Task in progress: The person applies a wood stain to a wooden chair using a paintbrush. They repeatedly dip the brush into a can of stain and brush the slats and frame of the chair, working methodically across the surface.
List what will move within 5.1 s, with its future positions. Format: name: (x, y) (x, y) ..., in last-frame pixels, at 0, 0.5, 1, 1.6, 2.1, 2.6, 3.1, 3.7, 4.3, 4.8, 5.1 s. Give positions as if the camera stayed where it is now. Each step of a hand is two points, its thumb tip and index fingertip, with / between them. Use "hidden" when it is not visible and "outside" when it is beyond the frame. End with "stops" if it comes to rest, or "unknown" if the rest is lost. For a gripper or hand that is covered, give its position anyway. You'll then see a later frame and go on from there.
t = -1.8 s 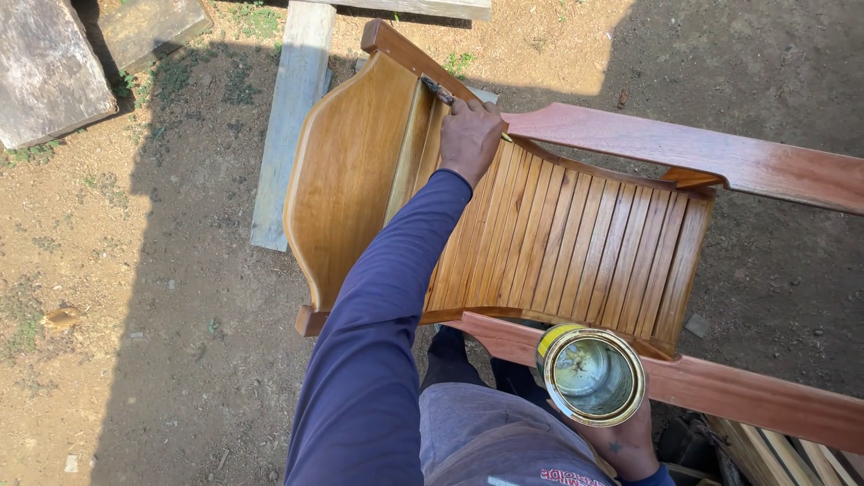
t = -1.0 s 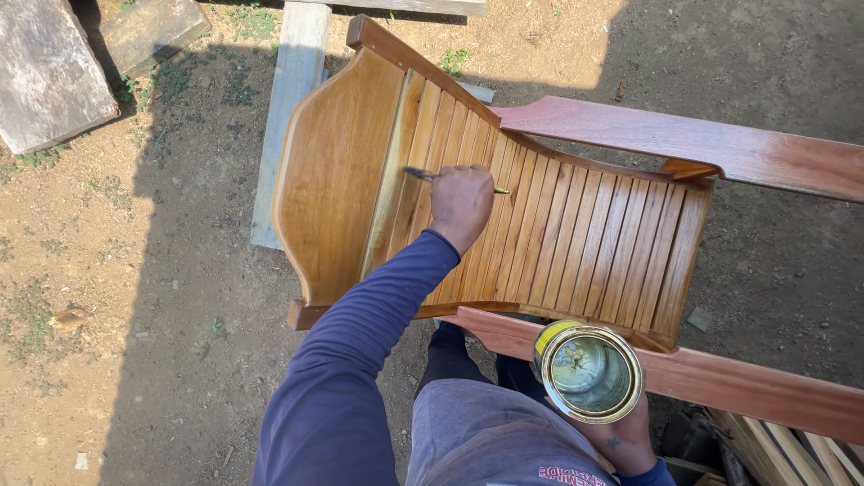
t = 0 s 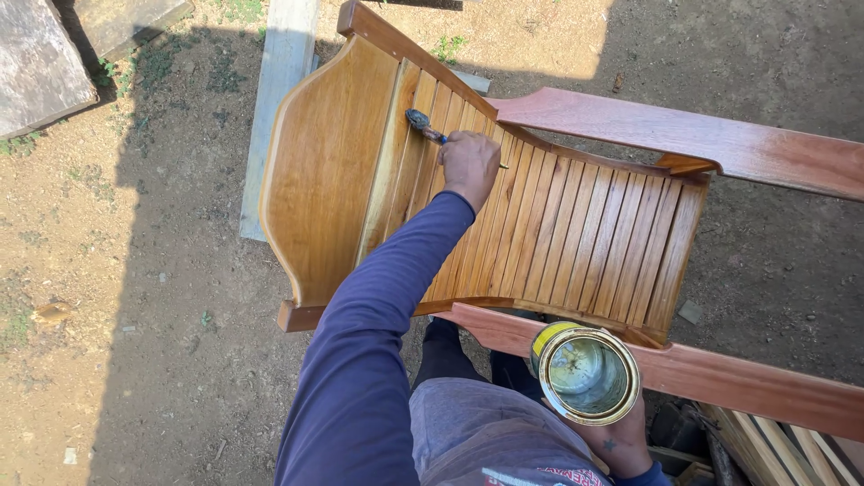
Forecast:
paintbrush with blue and yellow handle: (437, 136) (424, 212) (427, 148) (404, 209) (421, 134) (418, 93) (426, 97) (401, 189) (396, 259) (417, 184) (424, 240)
open metal can of wood stain: (586, 374) (579, 370) (579, 370) (569, 371) (561, 383) (563, 370) (560, 371) (560, 369) (561, 374) (559, 380) (546, 382)
left hand: (475, 149)/(466, 145) (455, 220)/(449, 217) (466, 155)/(458, 154) (439, 222)/(436, 218) (456, 151)/(453, 147) (456, 113)/(451, 108) (466, 111)/(460, 103) (435, 204)/(429, 198) (442, 259)/(442, 259) (454, 197)/(451, 195) (461, 261)/(460, 256)
right hand: (597, 375)/(584, 349) (583, 375)/(576, 340) (611, 361)/(576, 346) (536, 408)/(564, 350) (531, 412)/(557, 352) (585, 364)/(563, 343) (529, 401)/(560, 348) (600, 359)/(558, 344) (534, 404)/(566, 340) (532, 408)/(554, 353) (535, 397)/(542, 353)

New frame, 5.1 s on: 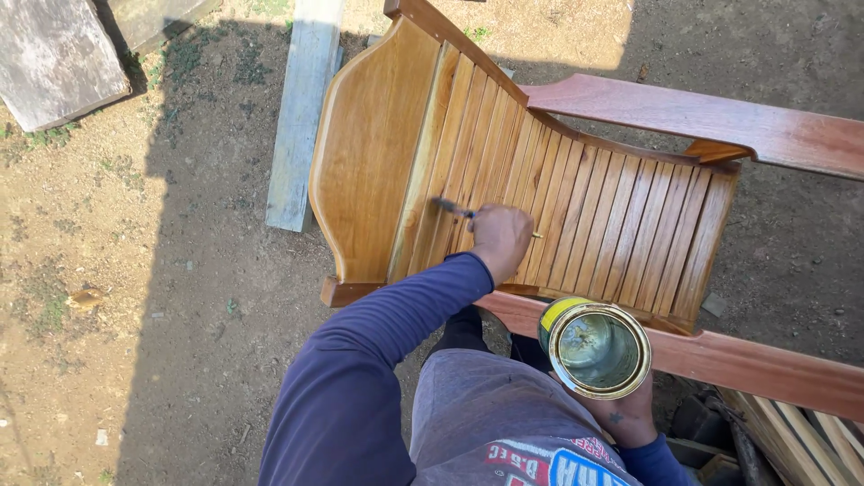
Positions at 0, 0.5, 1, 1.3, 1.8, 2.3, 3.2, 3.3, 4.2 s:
paintbrush with blue and yellow handle: (466, 213) (470, 128) (456, 214) (476, 149) (454, 213) (525, 372) (663, 416) (662, 415) (648, 395)
open metal can of wood stain: (597, 348) (601, 352) (612, 341) (629, 347) (648, 335) (627, 340) (620, 360) stops
left hand: (503, 233)/(501, 229) (503, 148)/(494, 143) (496, 213)/(489, 211) (513, 151)/(506, 150) (493, 215)/(484, 216) (531, 386)/(521, 375) (675, 438)/(670, 417) (676, 429)/(671, 408) (666, 398)/(654, 376)
right hand: (587, 362)/(590, 322) (626, 347)/(600, 326) (649, 322)/(604, 315) (668, 327)/(621, 321) (620, 375)/(637, 314) (605, 375)/(650, 306) (593, 387)/(657, 328) (590, 382)/(657, 326) (591, 403)/(648, 327)

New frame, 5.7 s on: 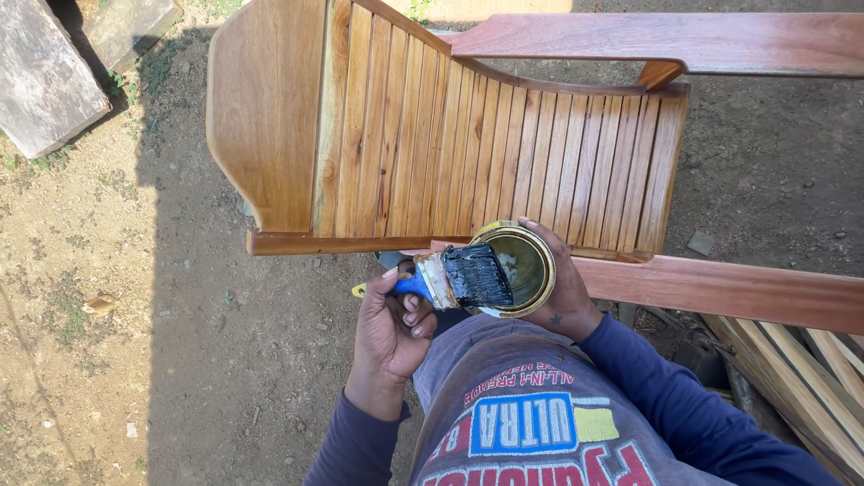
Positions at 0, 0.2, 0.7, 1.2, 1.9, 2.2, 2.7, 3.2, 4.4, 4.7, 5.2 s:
paintbrush with blue and yellow handle: (435, 281) (434, 277) (323, 176) (370, 147) (358, 233) (370, 215) (360, 128) (355, 219) (364, 103) (356, 155) (366, 77)
open metal can of wood stain: (513, 269) (514, 267) (528, 272) (557, 271) (536, 273) (545, 273) (558, 275) (541, 275) (558, 279) (547, 276) (559, 273)
left hand: (391, 272)/(405, 270) (389, 273)/(403, 273) (325, 187)/(313, 176) (391, 167)/(385, 155) (381, 250)/(372, 242) (396, 234)/(385, 225) (389, 142)/(388, 136) (384, 231)/(380, 227) (390, 118)/(388, 112) (386, 167)/(384, 160) (398, 51)/(397, 60)
right hand: (496, 317)/(528, 225) (498, 313)/(528, 223) (512, 306)/(541, 232) (579, 241)/(543, 244) (543, 267)/(526, 254) (568, 240)/(529, 250) (583, 246)/(545, 252) (566, 240)/(529, 249) (581, 251)/(546, 255) (572, 244)/(535, 253) (580, 255)/(555, 254)

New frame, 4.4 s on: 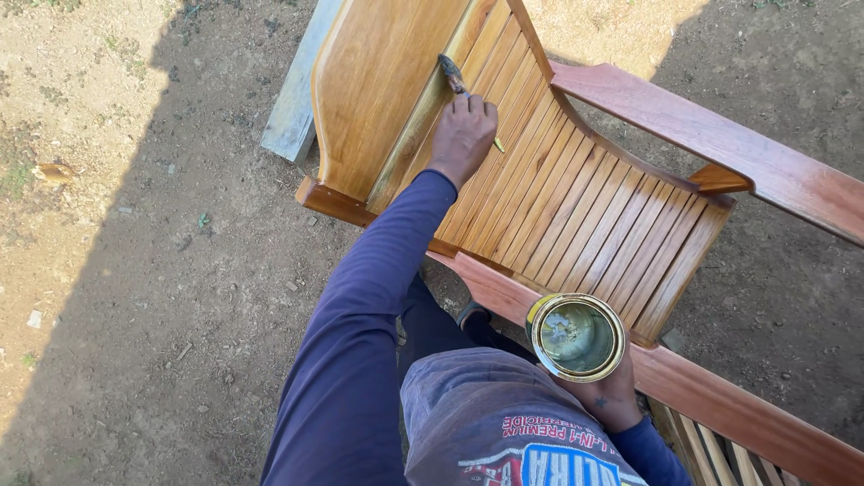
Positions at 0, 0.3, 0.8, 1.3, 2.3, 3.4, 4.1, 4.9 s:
paintbrush with blue and yellow handle: (463, 93) (435, 140) (472, 67) (499, 21) (402, 221) (390, 225) (399, 234) (434, 196)
left hand: (482, 119)/(482, 112) (459, 165)/(460, 157) (517, 59)/(510, 65) (529, 35)/(526, 33) (428, 243)/(423, 237) (415, 250)/(413, 241) (420, 255)/(419, 247) (458, 222)/(456, 213)
right hand: (611, 322)/(572, 310) (606, 312)/(563, 305) (608, 324)/(578, 311) (610, 330)/(578, 318) (599, 316)/(561, 311) (594, 323)/(557, 316) (575, 338)/(556, 319) (547, 377)/(567, 326)

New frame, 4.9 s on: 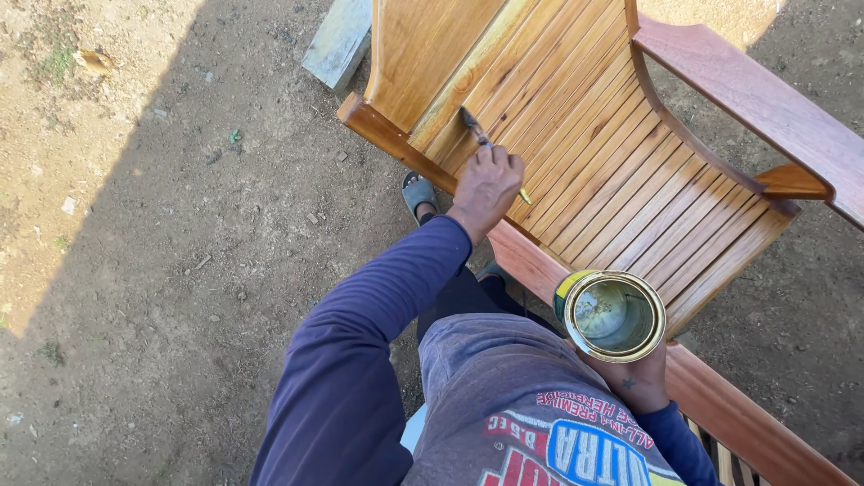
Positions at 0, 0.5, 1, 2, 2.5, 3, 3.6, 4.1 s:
paintbrush with blue and yellow handle: (485, 142) (451, 167) (543, 67) (508, 90) (582, 45) (551, 51) (486, 127) (472, 145)
left hand: (505, 174)/(504, 164) (482, 185)/(480, 177) (573, 89)/(568, 87) (573, 88)/(550, 100) (601, 65)/(594, 54) (562, 72)/(559, 67) (498, 149)/(499, 148) (507, 158)/(503, 158)
right hand: (573, 346)/(603, 299) (609, 319)/(601, 288) (580, 336)/(615, 292) (578, 328)/(617, 287) (648, 303)/(607, 289) (644, 309)/(610, 294) (584, 330)/(607, 289) (568, 338)/(605, 291)

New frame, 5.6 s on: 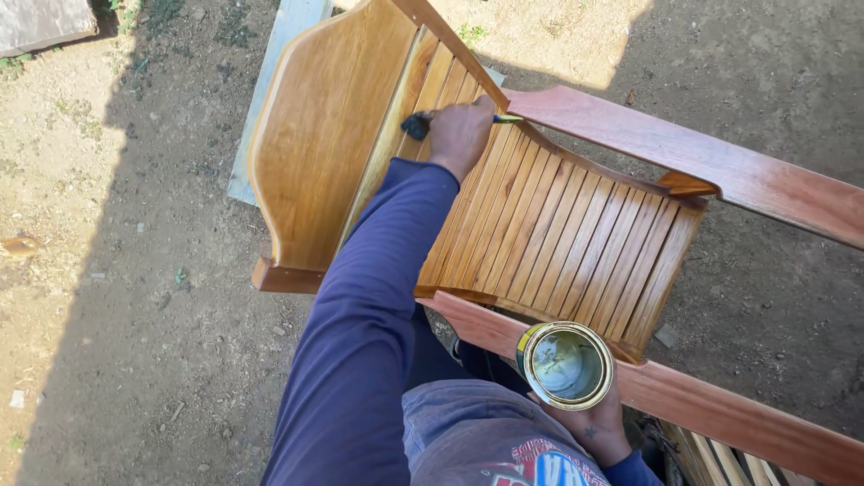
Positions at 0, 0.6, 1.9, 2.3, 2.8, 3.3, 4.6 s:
paintbrush with blue and yellow handle: (437, 123) (457, 83) (472, 65) (451, 70) (449, 66) (391, 232) (377, 280)
open metal can of wood stain: (566, 364) (562, 361) (560, 373) (558, 370) (559, 371) (566, 355) (550, 378)
left hand: (477, 113)/(476, 115) (492, 96)/(487, 94) (498, 80)/(495, 76) (487, 80)/(487, 81) (478, 89)/(476, 87) (405, 255)/(402, 250) (402, 301)/(398, 293)
right hand: (607, 353)/(563, 343) (602, 349)/(560, 340) (599, 363)/(559, 352) (597, 361)/(557, 350) (551, 388)/(560, 354) (600, 344)/(561, 330) (527, 417)/(550, 355)

